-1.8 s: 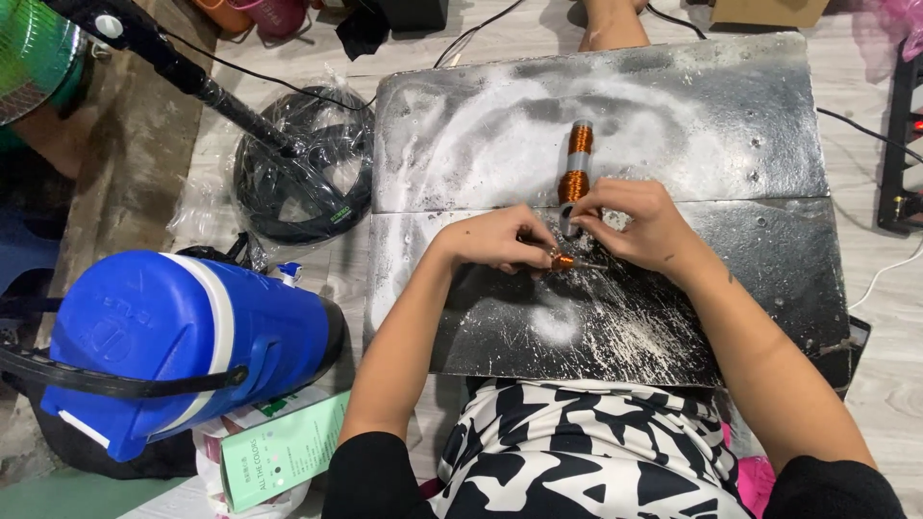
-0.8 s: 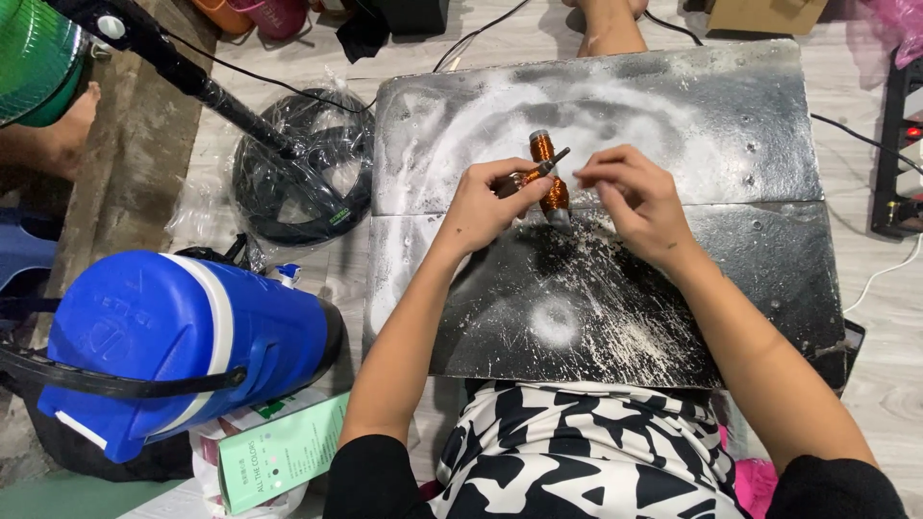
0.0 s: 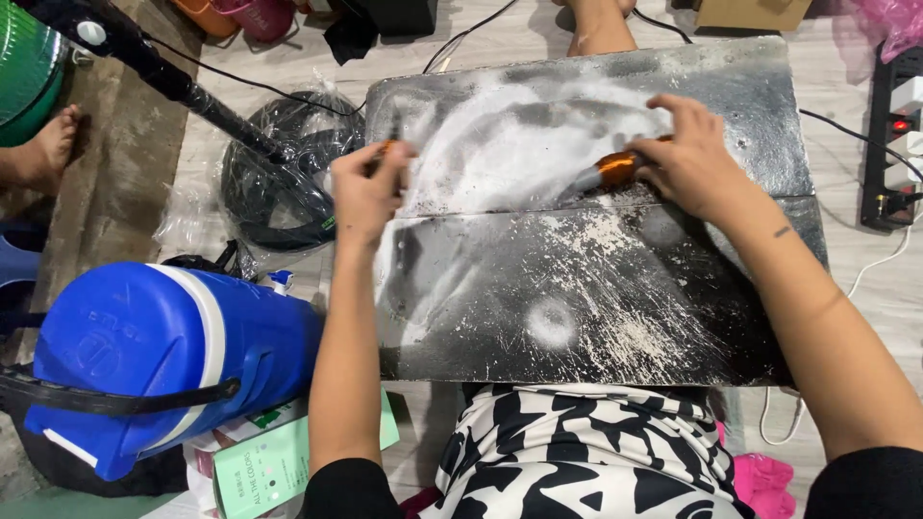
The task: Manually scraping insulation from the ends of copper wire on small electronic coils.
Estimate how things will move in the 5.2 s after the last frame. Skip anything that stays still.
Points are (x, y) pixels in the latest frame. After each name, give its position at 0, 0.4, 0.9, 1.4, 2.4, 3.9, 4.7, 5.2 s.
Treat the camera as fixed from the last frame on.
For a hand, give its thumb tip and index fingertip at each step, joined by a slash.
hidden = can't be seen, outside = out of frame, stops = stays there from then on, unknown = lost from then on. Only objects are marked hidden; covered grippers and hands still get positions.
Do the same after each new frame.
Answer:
small motor armature with copper winding: (387, 153) (259, 166) (505, 204) (543, 243) (544, 257) (536, 212) (538, 223) (535, 243)
gray tube spool of copper wire: (632, 167) (690, 144) (695, 156) stops
left hand: (407, 146)/(415, 152) (277, 151)/(297, 156) (528, 216)/(520, 207) (560, 264)/(551, 250) (546, 277)/(548, 267) (553, 219)/(541, 231) (547, 241)/(538, 245) (549, 258)/(545, 258)
right hand: (636, 167)/(632, 148) (696, 155)/(696, 123) (548, 231)/(548, 199) (565, 232)/(565, 230) (571, 219)/(566, 215) (575, 229)/(573, 227) (570, 234)/(566, 233) (580, 236)/(573, 237)

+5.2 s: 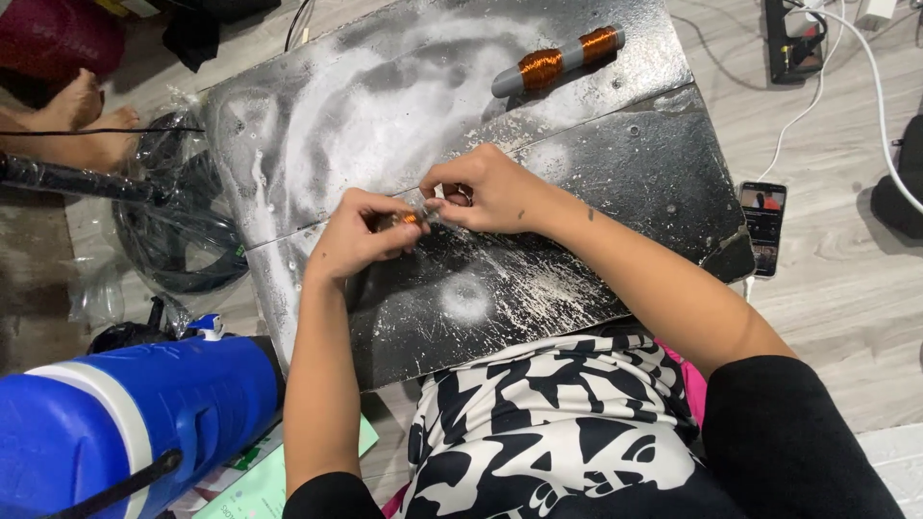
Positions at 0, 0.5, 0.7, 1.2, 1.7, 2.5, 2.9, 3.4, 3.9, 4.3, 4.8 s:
small motor armature with copper winding: (401, 219) (403, 189) (387, 186) (437, 229) (413, 230) (394, 191) (378, 181) (432, 245) (392, 205) (427, 220) (394, 205)
left hand: (419, 231)/(420, 231) (418, 209)/(418, 208) (405, 200)/(403, 202) (442, 252)/(435, 252) (430, 246)/(427, 237) (406, 205)/(406, 202) (394, 194)/(394, 196) (438, 260)/(436, 255) (410, 216)/(411, 214) (437, 241)/(429, 240) (412, 223)/(413, 206)

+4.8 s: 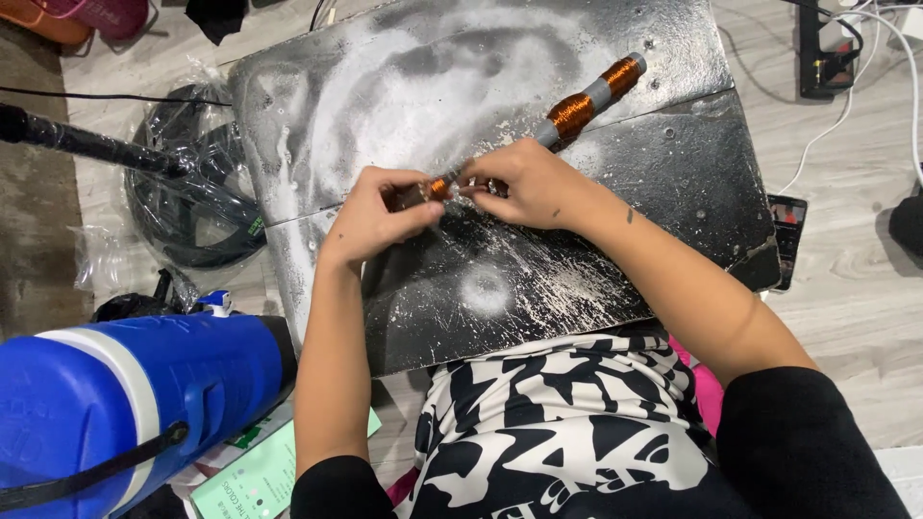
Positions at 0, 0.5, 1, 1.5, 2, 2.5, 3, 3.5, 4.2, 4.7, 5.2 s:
small motor armature with copper winding: (427, 192) (441, 192) (450, 241) (422, 172) (450, 213) (435, 228) (418, 184) (410, 171) (416, 216) (429, 242) (427, 231)
left hand: (444, 211)/(445, 195) (449, 211)/(449, 209) (450, 251)/(454, 250) (428, 185)/(430, 189) (453, 227)/(452, 226) (441, 238)/(444, 232) (432, 198)/(431, 203) (425, 187)/(422, 191) (429, 228)/(431, 222) (432, 252)/(437, 242) (432, 245)/(441, 235)
right hand: (474, 187)/(457, 182) (467, 189)/(456, 188) (466, 185)/(459, 184) (468, 198)/(457, 196) (461, 191)/(453, 188) (463, 184)/(451, 184) (462, 191)/(453, 192) (457, 199)/(447, 199) (452, 192)/(442, 188) stops

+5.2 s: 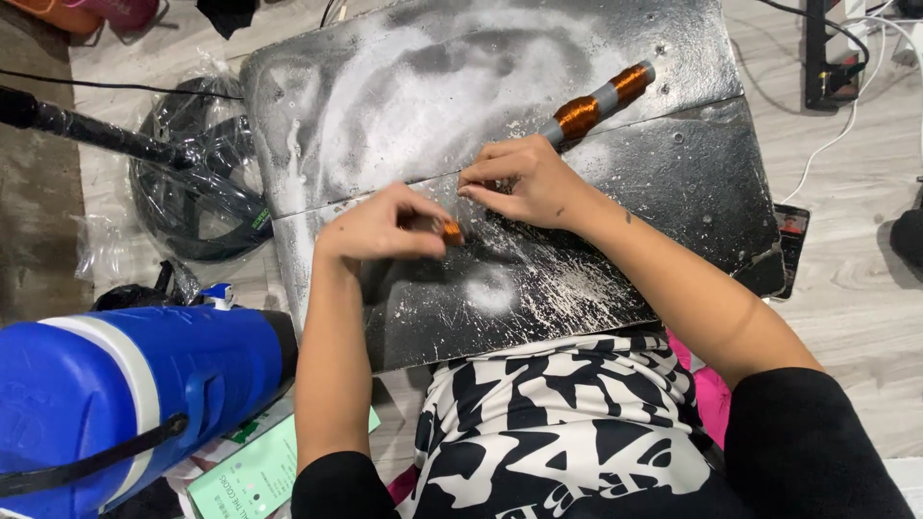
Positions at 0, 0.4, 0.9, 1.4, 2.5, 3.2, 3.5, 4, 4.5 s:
small motor armature with copper winding: (440, 226) (421, 168) (434, 166) (450, 201) (452, 196) (447, 189) (452, 200) (444, 205) (438, 213)
left hand: (445, 240)/(453, 230) (433, 187)/(435, 186) (446, 186)/(445, 184) (459, 222)/(455, 222) (456, 213)/(451, 217) (459, 198)/(460, 173) (464, 209)/(465, 193) (464, 219)/(464, 194) (452, 233)/(461, 187)
right hand: (469, 185)/(456, 180) (472, 188)/(459, 184) (476, 192)/(467, 190) (475, 190)/(467, 188) (465, 184)/(461, 181) (484, 158)/(486, 158) (482, 152)/(490, 151) (486, 177)/(470, 161) (526, 218)/(500, 196)

